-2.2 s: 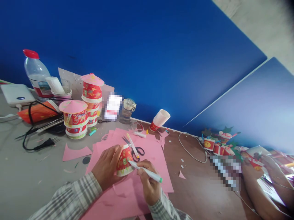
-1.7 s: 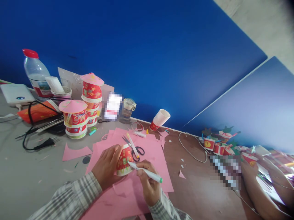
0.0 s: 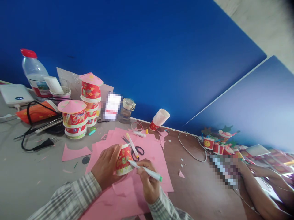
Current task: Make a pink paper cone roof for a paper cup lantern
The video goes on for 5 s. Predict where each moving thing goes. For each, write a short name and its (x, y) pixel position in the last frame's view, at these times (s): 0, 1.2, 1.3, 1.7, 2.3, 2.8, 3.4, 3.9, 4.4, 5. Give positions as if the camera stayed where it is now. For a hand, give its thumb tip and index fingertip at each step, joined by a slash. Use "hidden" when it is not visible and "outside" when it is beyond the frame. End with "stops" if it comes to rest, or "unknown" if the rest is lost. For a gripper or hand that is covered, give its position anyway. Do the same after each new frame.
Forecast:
white marker with green end: (146, 170) (146, 168) (146, 168) (145, 168) (146, 169) (147, 173) (139, 173) (138, 170) (140, 166) (141, 165)
left hand: (128, 171)/(123, 145) (128, 171)/(123, 145) (128, 171)/(123, 145) (128, 171)/(123, 145) (128, 171)/(123, 145) (128, 172)/(122, 144) (128, 174)/(121, 143) stops
right hand: (141, 168)/(137, 167) (141, 165)/(137, 164) (141, 166)/(136, 164) (141, 165)/(136, 163) (141, 166)/(138, 163) (142, 169)/(137, 162) (136, 172)/(133, 163) (133, 170)/(131, 160) (137, 165)/(133, 157) (137, 163)/(135, 156)

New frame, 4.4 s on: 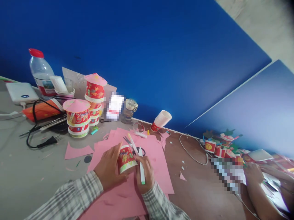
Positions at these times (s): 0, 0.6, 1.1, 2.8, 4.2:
white marker with green end: (142, 167) (142, 166) (142, 163) (148, 177) (149, 173)
left hand: (127, 177)/(122, 143) (128, 177)/(121, 143) (128, 175)/(121, 142) (128, 170)/(123, 144) (128, 170)/(124, 145)
right hand: (138, 165)/(134, 158) (139, 164)/(136, 156) (139, 163)/(138, 154) (147, 179)/(138, 166) (144, 169)/(139, 164)

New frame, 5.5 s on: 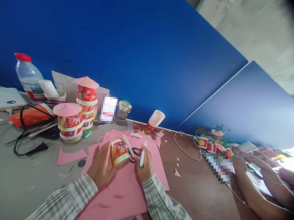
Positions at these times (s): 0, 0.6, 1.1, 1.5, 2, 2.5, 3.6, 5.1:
white marker with green end: (143, 155) (143, 153) (150, 144) (148, 143) (146, 142) (146, 138) hidden hidden
right hand: (137, 156)/(142, 146) (134, 157)/(142, 145) (149, 145)/(148, 138) (147, 145)/(146, 139) (145, 144)/(144, 138) (142, 140)/(144, 133) (141, 133)/(142, 130) (140, 133)/(140, 132)

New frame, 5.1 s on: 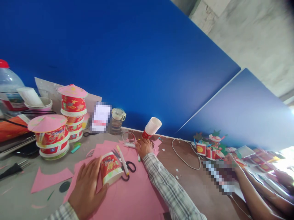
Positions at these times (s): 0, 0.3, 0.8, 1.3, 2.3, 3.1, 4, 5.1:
red patterned paper cup: hidden (111, 168) (115, 174) (119, 167) (111, 171) (109, 177) (108, 174) (106, 163)
right hand: (136, 143)/(136, 141) (139, 145)/(139, 140) (116, 181)/(123, 156) (114, 180)/(131, 154) (110, 189)/(120, 165) (108, 190)/(120, 166) (108, 191)/(121, 166) (123, 171)/(125, 163)

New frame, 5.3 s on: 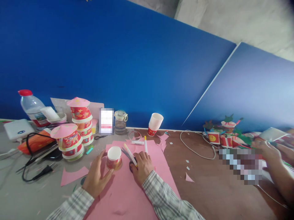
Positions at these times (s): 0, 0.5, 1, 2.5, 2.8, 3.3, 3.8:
red patterned paper cup: (114, 158) (114, 158) (114, 159) (104, 143) stops
black-handled scissors: (130, 160) (130, 160) (130, 160) (132, 160) (132, 160) (143, 156) (139, 166)
left hand: (113, 169)/(105, 150) (115, 169)/(107, 150) (115, 169)/(108, 151) (105, 152)/(99, 138) (104, 152)/(95, 138) outside/(139, 187) (120, 199)/(128, 181)
right hand: (131, 164)/(133, 156) (135, 166)/(133, 154) (137, 158)/(136, 150) (132, 167)/(134, 161) (135, 166)/(135, 160) (146, 159)/(144, 156) (144, 169)/(142, 167)

